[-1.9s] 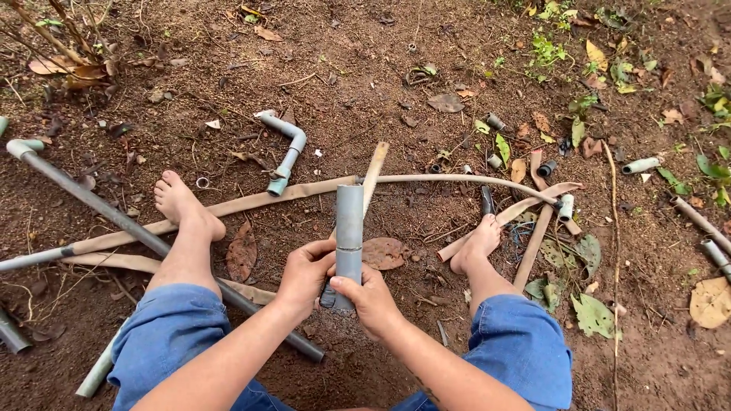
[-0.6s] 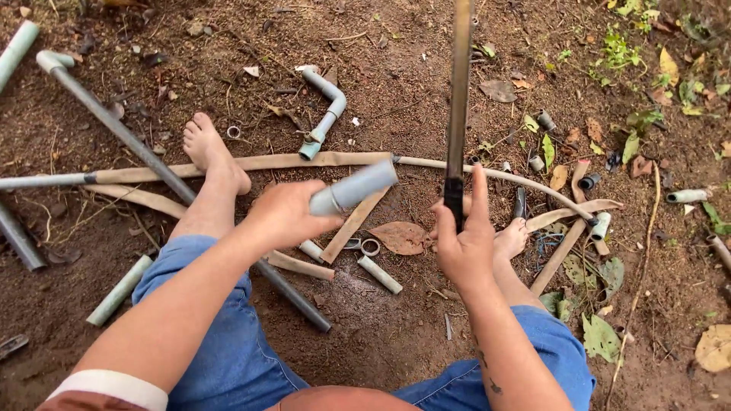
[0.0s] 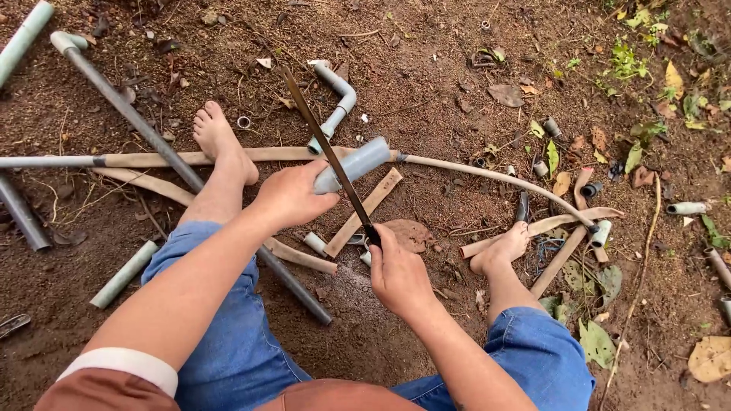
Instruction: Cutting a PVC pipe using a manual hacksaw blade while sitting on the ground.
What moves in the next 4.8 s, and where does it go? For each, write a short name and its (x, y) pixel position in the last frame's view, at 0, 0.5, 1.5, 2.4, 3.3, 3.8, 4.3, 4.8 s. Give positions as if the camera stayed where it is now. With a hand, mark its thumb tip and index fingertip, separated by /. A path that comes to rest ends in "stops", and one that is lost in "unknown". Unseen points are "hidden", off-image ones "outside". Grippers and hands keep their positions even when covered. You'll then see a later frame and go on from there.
short grey PVC pipe with coupling: (346, 168) (321, 153) (329, 164) (315, 127) (330, 158) (338, 161) (349, 170) (352, 176)
hacksaw blade with black grip: (330, 156) (317, 167) (322, 170) (369, 152) (384, 150) (376, 155) (367, 174) (363, 179)
left hand: (334, 200)/(324, 183) (301, 190)/(298, 176) (304, 197)/(299, 178) (289, 169)/(280, 154) (330, 193)/(328, 182) (332, 198)/(334, 181) (339, 211)/(327, 176) (338, 208)/(340, 187)
right hand: (373, 247)/(372, 226) (359, 245)/(360, 240) (360, 254)/(365, 238) (396, 267)/(388, 260) (404, 267)/(401, 253) (399, 269)/(396, 254) (401, 268)/(390, 255) (397, 269)/(383, 262)

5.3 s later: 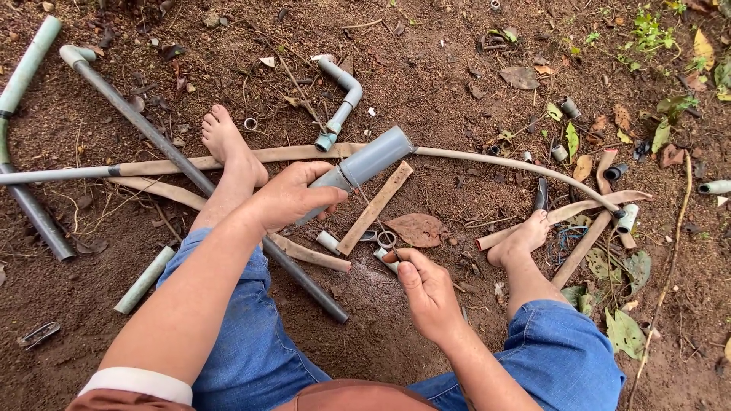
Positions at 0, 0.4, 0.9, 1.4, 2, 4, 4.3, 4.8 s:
short grey PVC pipe with coupling: (356, 169) (356, 161) (353, 153) (345, 142) (329, 141) (361, 184) (342, 157) (347, 160)
hacksaw blade with black grip: (340, 167) (341, 174) (337, 171) (334, 165) (326, 174) (344, 163) (329, 174) (332, 173)
left hand: (341, 200)/(346, 189) (340, 207)/(336, 182) (326, 190)/(320, 181) (308, 177)/(299, 167) (308, 177)/(297, 181) (323, 203)/(319, 197) (310, 178)/(298, 177) (316, 185)/(308, 182)
right hand: (401, 265)/(385, 261) (395, 267)/(382, 275) (387, 259)/(375, 274) (378, 252)/(370, 270) (375, 255)/(370, 275) stops

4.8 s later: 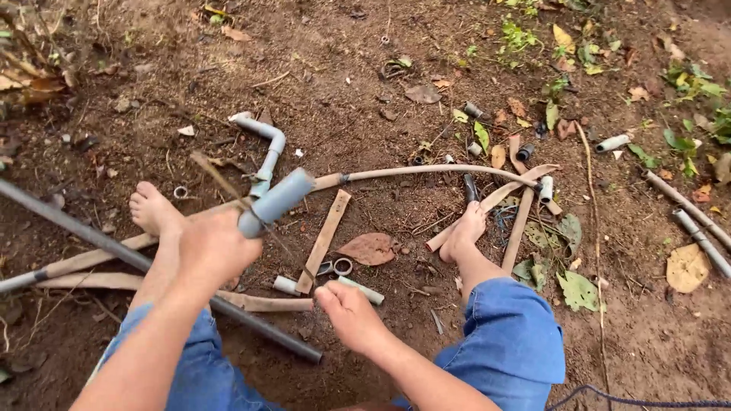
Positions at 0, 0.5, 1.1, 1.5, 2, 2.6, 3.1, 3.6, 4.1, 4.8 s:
short grey PVC pipe with coupling: (272, 205) (255, 190) (264, 190) (289, 204) (278, 199) (263, 195) (283, 207) (283, 207) (290, 212) (269, 202)
hacksaw blade with black grip: (258, 221) (264, 228) (271, 224) (275, 212) (272, 219) (288, 239) (317, 240) (315, 234) (322, 243) (336, 202)
left hand: (247, 237)/(239, 236) (238, 231)/(226, 229) (237, 234)/(232, 227) (248, 234)/(246, 229) (246, 237)/(243, 226) (244, 236)/(236, 231) (269, 218)/(269, 230) (271, 224)/(281, 221) (181, 198)/(182, 204) (260, 249)/(255, 225)
right hand: (321, 290)/(325, 311) (331, 290)/(335, 314) (334, 293)/(336, 314) (332, 289)/(336, 310) (339, 281)/(337, 304) (355, 295)/(360, 314) (374, 295)/(368, 315) (378, 293)/(368, 303) (380, 297)/(370, 304) (385, 294)/(369, 310)

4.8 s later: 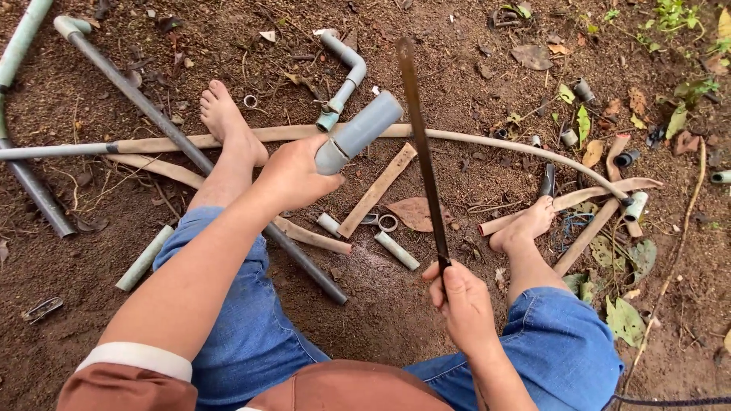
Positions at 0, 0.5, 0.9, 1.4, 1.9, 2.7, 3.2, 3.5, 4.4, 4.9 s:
short grey PVC pipe with coupling: (355, 136) (375, 155) (377, 160) (381, 166) (379, 165) (382, 175) (393, 176) (365, 146) (369, 185) (377, 204)
hacksaw blade with black grip: (425, 156) (392, 168) (366, 175) (367, 177) (364, 179) (364, 200) (372, 190) (366, 191) (356, 150) (357, 152)
left hand: (333, 181)/(334, 155) (353, 184)/(339, 177) (353, 188)/(340, 164) (351, 201)/(347, 177) (349, 205)/(348, 193) (337, 200)/(340, 188) (354, 214)/(351, 200) (345, 199)/(341, 188) (339, 211)/(329, 200) (350, 230)/(336, 221)
right hand: (446, 269)/(423, 278) (429, 272)/(409, 281) (407, 274)/(390, 284) (407, 272)/(390, 285) (405, 273)/(390, 287) (404, 270)/(397, 288) (408, 256)/(395, 275) (406, 270)/(400, 287) (395, 255)/(392, 276) (395, 256)/(392, 272)

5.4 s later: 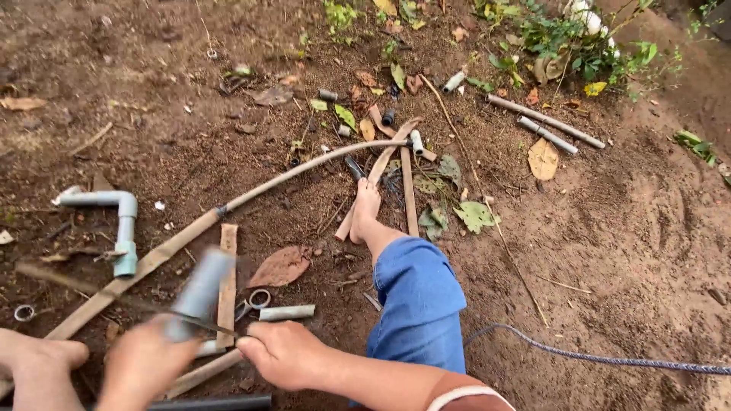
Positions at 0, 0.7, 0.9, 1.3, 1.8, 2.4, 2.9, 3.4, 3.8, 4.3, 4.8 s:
short grey PVC pipe with coupling: (198, 297) (180, 276) (159, 284) (165, 278) (111, 278) (176, 292) (143, 283) (160, 285) (153, 284) (137, 283) (127, 284)
hacksaw blade with black grip: (131, 303) (182, 303) (175, 309) (172, 303) (187, 312) (188, 316) (191, 281) (186, 276) (162, 296) (124, 300) (104, 306)
left hand: (184, 345)/(174, 342) (178, 328)/(168, 323) (153, 327)/(147, 324) (154, 336)/(152, 329) (113, 346)/(113, 339) (156, 344)/(149, 335) (145, 320)/(131, 325) (149, 324)/(116, 311) (140, 328)/(112, 319) (133, 323)/(101, 326) (125, 324)/(94, 329)
right hand: (244, 341)/(258, 352) (267, 341)/(278, 356) (274, 338)/(273, 344) (268, 340)/(257, 333) (280, 343)/(290, 349) (268, 351)/(285, 367) (278, 342)/(281, 365) (272, 337)/(264, 360) (259, 345)/(244, 353) (229, 335)/(219, 325) (213, 339)/(214, 333)

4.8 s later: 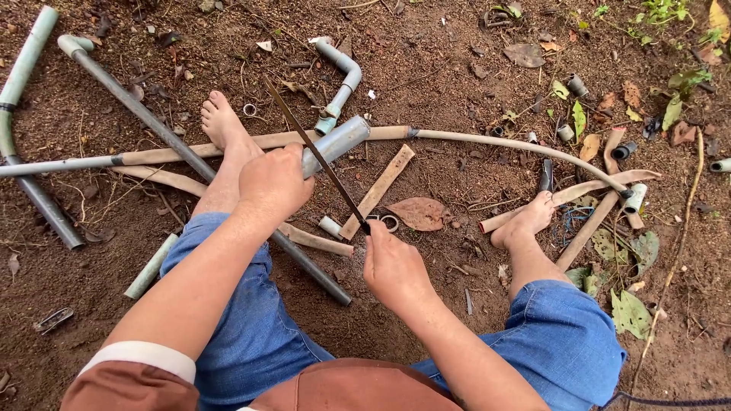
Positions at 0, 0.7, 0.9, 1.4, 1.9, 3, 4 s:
short grey PVC pipe with coupling: (331, 147) (291, 128) (323, 144) (290, 119) (333, 148) (317, 124) (346, 158)
hacksaw blade with black grip: (318, 155) (298, 158) (313, 154) (290, 148) (313, 143) (350, 189) (358, 164)
left hand: (313, 177)/(293, 165) (270, 163)/(259, 157) (249, 137)/(236, 134) (258, 143)/(245, 134) (296, 180)/(293, 161) (302, 173)/(303, 157) (336, 195)/(326, 190)
right hand: (370, 238)/(367, 232) (350, 237)/(355, 231) (346, 220)/(347, 219) (342, 223)/(347, 211) (351, 220)/(358, 201) (406, 261)/(402, 248) (401, 261)/(400, 246)

